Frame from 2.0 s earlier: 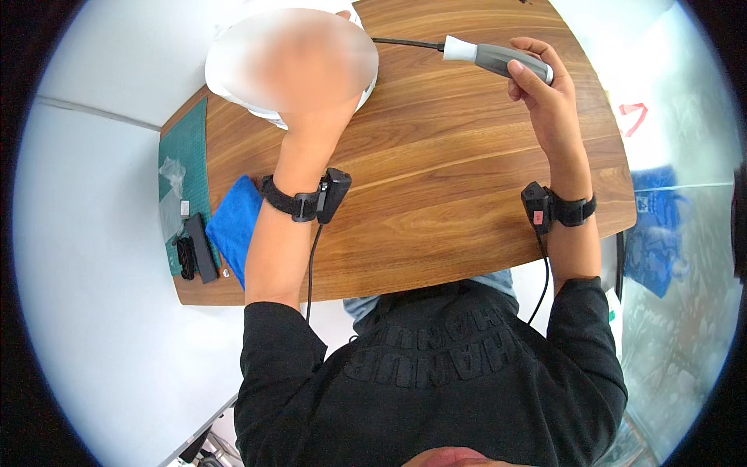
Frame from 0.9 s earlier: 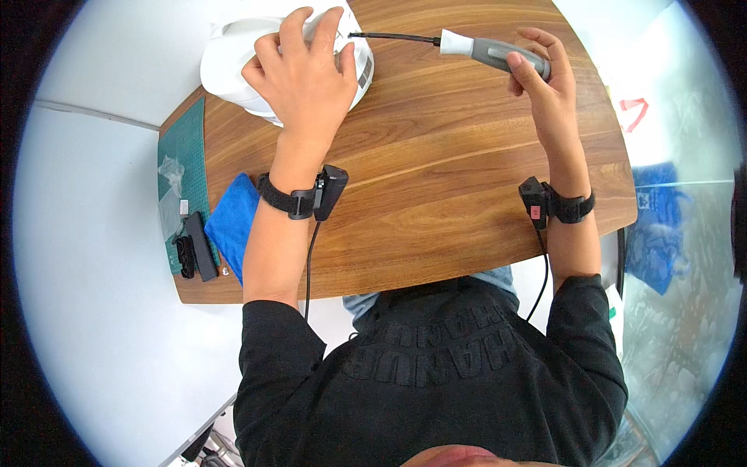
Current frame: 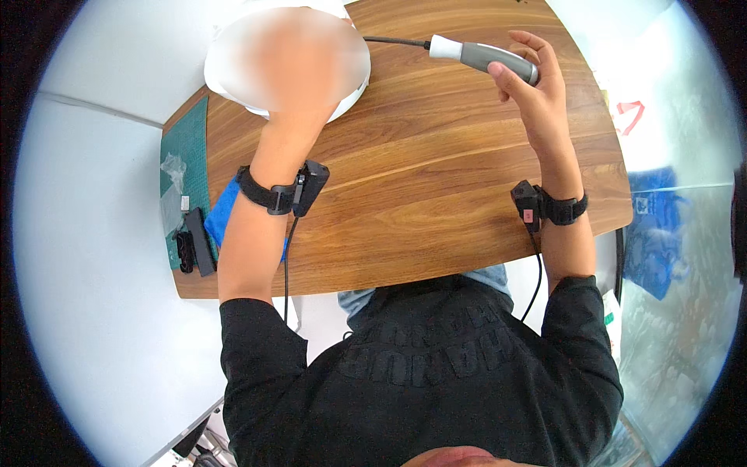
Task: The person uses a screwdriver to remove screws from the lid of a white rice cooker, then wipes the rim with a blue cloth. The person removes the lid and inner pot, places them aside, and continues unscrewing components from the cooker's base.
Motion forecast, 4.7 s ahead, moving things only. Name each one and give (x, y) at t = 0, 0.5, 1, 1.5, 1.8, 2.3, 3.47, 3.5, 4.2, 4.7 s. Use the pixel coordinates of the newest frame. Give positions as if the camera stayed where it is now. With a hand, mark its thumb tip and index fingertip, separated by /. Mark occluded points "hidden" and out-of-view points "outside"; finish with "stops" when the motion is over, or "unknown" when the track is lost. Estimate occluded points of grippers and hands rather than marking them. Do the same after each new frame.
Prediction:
grey and white screwdriver: (454, 50) (450, 52) (448, 49) (446, 53) (449, 49) (510, 52) (523, 48) (522, 48) (446, 65) (442, 73)
white rice cooker body: (313, 72) (312, 76) (310, 77) (310, 76) (310, 77) (291, 71) (291, 71) (291, 71) (314, 64) (316, 68)
white rice cooker lid: (242, 51) (238, 53) (235, 56) (234, 54) (233, 54) (237, 49) (237, 49) (237, 49) (250, 33) (253, 40)
white plastic hinge cover: hidden hidden hidden hidden hidden hidden (307, 53) (307, 53) (332, 47) (337, 47)
small metal screw: hidden hidden hidden hidden hidden (403, 52) (480, 68) (480, 68) (487, 66) (487, 66)
left hand: (338, 44)/(344, 23) (340, 40)/(344, 31) (338, 38)/(339, 28) (340, 39)/(339, 30) (341, 40)/(335, 33) (403, 54)/(392, 49) (469, 69)/(475, 61) (468, 71)/(473, 62) (313, 84)/(300, 39) (313, 85)/(301, 36)
right hand: (492, 59)/(508, 33) (483, 63)/(498, 40) (500, 51)/(491, 40) (485, 58)/(483, 51) (488, 62)/(489, 46) (564, 48)/(551, 41) (555, 59)/(553, 64) (555, 60)/(553, 66) (461, 85)/(475, 86) (460, 96)/(476, 92)

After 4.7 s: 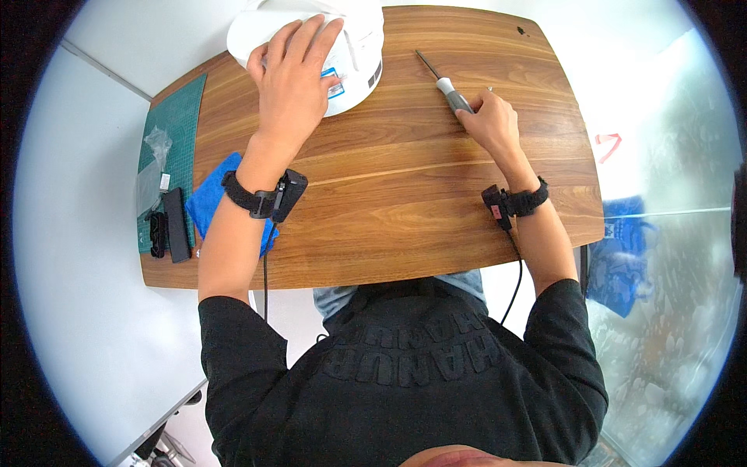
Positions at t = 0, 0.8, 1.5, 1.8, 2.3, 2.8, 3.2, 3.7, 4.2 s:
white rice cooker body: (331, 63) (318, 71) (318, 74) (319, 73) (312, 76) stops
white plastic hinge cover: (355, 47) (336, 68) (327, 74) (324, 72) (312, 73) (313, 74) (310, 72) stops
left hand: (334, 76)/(340, 25) (316, 88)/(305, 57) (316, 82)/(298, 69) (308, 82)/(290, 65) (305, 92)/(280, 78) (295, 81)/(277, 76) (293, 81)/(278, 76) (292, 88)/(286, 80) (292, 84)/(284, 74)
right hand: (460, 112)/(473, 111) (361, 71)/(367, 47) (344, 68)/(355, 48) (340, 76)/(353, 57) (338, 67)/(340, 53) (335, 68)/(341, 52) (332, 70)/(339, 51) (323, 81)/(332, 57) (324, 72)/(327, 56)

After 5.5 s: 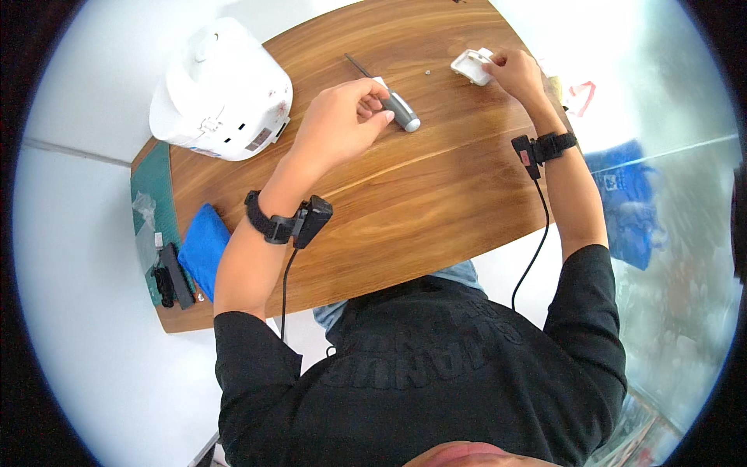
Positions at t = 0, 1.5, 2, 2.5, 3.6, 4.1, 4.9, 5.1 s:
white rice cooker body: (239, 99) (261, 137) (268, 141) (268, 144) (264, 145) (262, 148) stops
white rice cooker lid: (190, 79) (212, 94) (221, 98) (222, 103) (218, 102) (218, 107) stops
left hand: (389, 113)/(382, 99) (257, 153)/(221, 106) (263, 149)/(221, 100) (254, 154)/(215, 112) (237, 165)/(197, 130) (219, 169)/(179, 138) (209, 165)/(172, 145) (205, 167)/(166, 150)
right hand: (483, 66)/(492, 64) (371, 111)/(371, 65) (286, 94)/(288, 27) (299, 93)/(294, 14) (295, 87)/(282, 12) (290, 79)/(279, 20) (292, 74)/(279, 24) (292, 82)/(280, 28)

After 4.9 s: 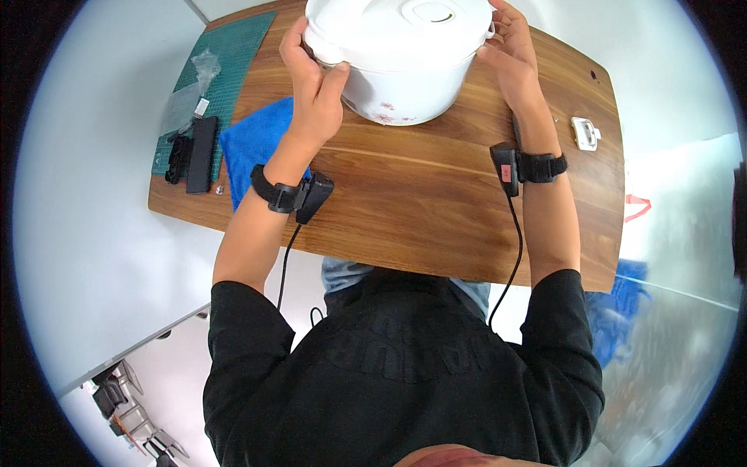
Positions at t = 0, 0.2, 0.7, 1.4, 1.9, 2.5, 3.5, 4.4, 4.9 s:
left hand: (342, 62)/(313, 17) (335, 61)/(302, 17) (324, 61)/(305, 13) (327, 56)/(294, 16) (325, 56)/(301, 10) (339, 55)/(301, 9) (336, 50)/(304, 4) (341, 54)/(300, 6) (326, 56)/(297, 7)
right hand: (475, 44)/outside (469, 50)/(485, 1) (476, 46)/outside (461, 47)/outside (469, 48)/(476, 3) (460, 49)/(473, 3) (468, 52)/(483, 4) (457, 45)/outside (460, 55)/outside

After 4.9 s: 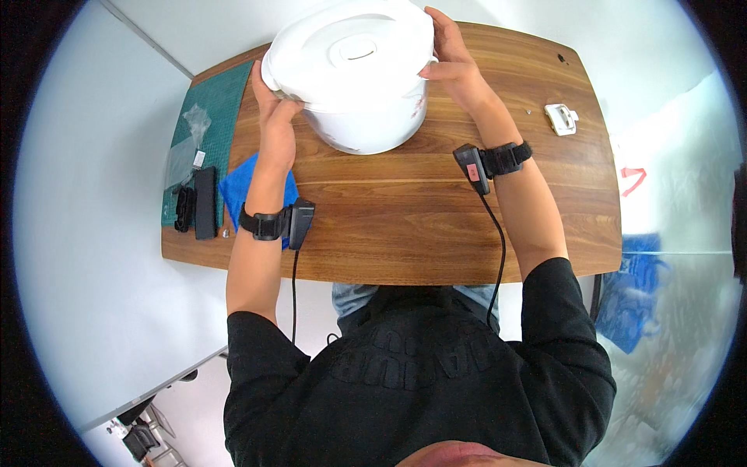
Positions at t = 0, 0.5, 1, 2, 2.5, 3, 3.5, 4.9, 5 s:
white rice cooker body: (364, 113) (361, 115) (364, 114) (357, 96) stops
white rice cooker lid: (348, 51) (350, 52) (352, 49) (350, 47) (345, 32) (229, 117) (223, 144) (248, 116) (251, 116)
left hand: (297, 100)/(266, 58) (308, 100)/(274, 45) (318, 99)/(271, 48) (297, 96)/(272, 54) (287, 87)/(256, 41) (220, 181)/(180, 125) (225, 196)/(207, 168) (255, 150)/(256, 133) (257, 151)/(258, 134)
right hand: (416, 73)/(423, 9) (428, 66)/(428, 11) (427, 57)/(419, 13) (425, 55)/(427, 16) (427, 44)/outside (278, 94)/(285, 7) (246, 139)/(258, 81) (291, 179)/(307, 142) (289, 185)/(310, 151)

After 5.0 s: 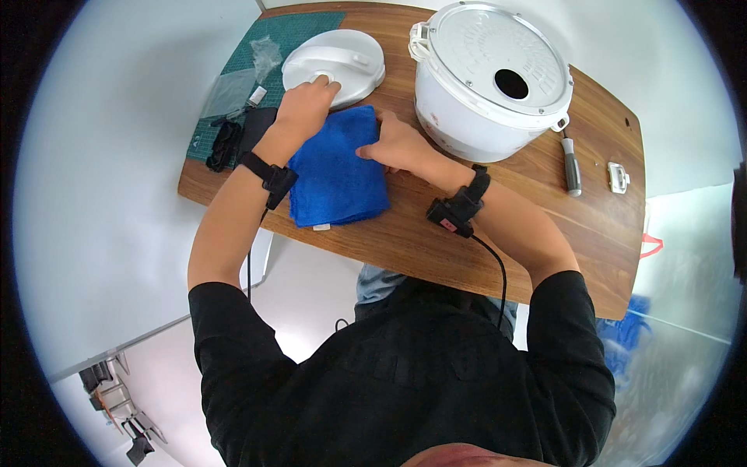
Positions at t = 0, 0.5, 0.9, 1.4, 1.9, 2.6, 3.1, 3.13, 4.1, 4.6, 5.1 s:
grey and white screwdriver: (567, 147) (567, 147) (567, 147) (567, 147) (567, 147) (584, 140) (666, 98) (659, 91) (579, 34) (584, 36) (581, 40)
white rice cooker body: (488, 90) (488, 90) (488, 90) (488, 90) (488, 90) (494, 95) (505, 99) stops
blue cloth: (337, 166) (403, 201) (641, 259) (609, 114) (637, 144) stops
left hand: (325, 107)/(332, 89) (352, 156)/(356, 116) (488, 208)/(498, 151) (565, 173)/(560, 129) (533, 207)/(551, 185) (489, 124)/(494, 87) (513, 105)/(514, 72) (520, 101)/(521, 69) (540, 83)/(537, 74) (550, 78)/(548, 71) (548, 73)/(548, 66)
right hand: (358, 155)/(384, 126) (409, 188)/(410, 161) (573, 202)/(575, 173) (592, 85)/(590, 83) (565, 156)/(579, 140) (595, 149)/(604, 138) (692, 109)/(688, 83) (685, 94)/(680, 70) outside outside outside

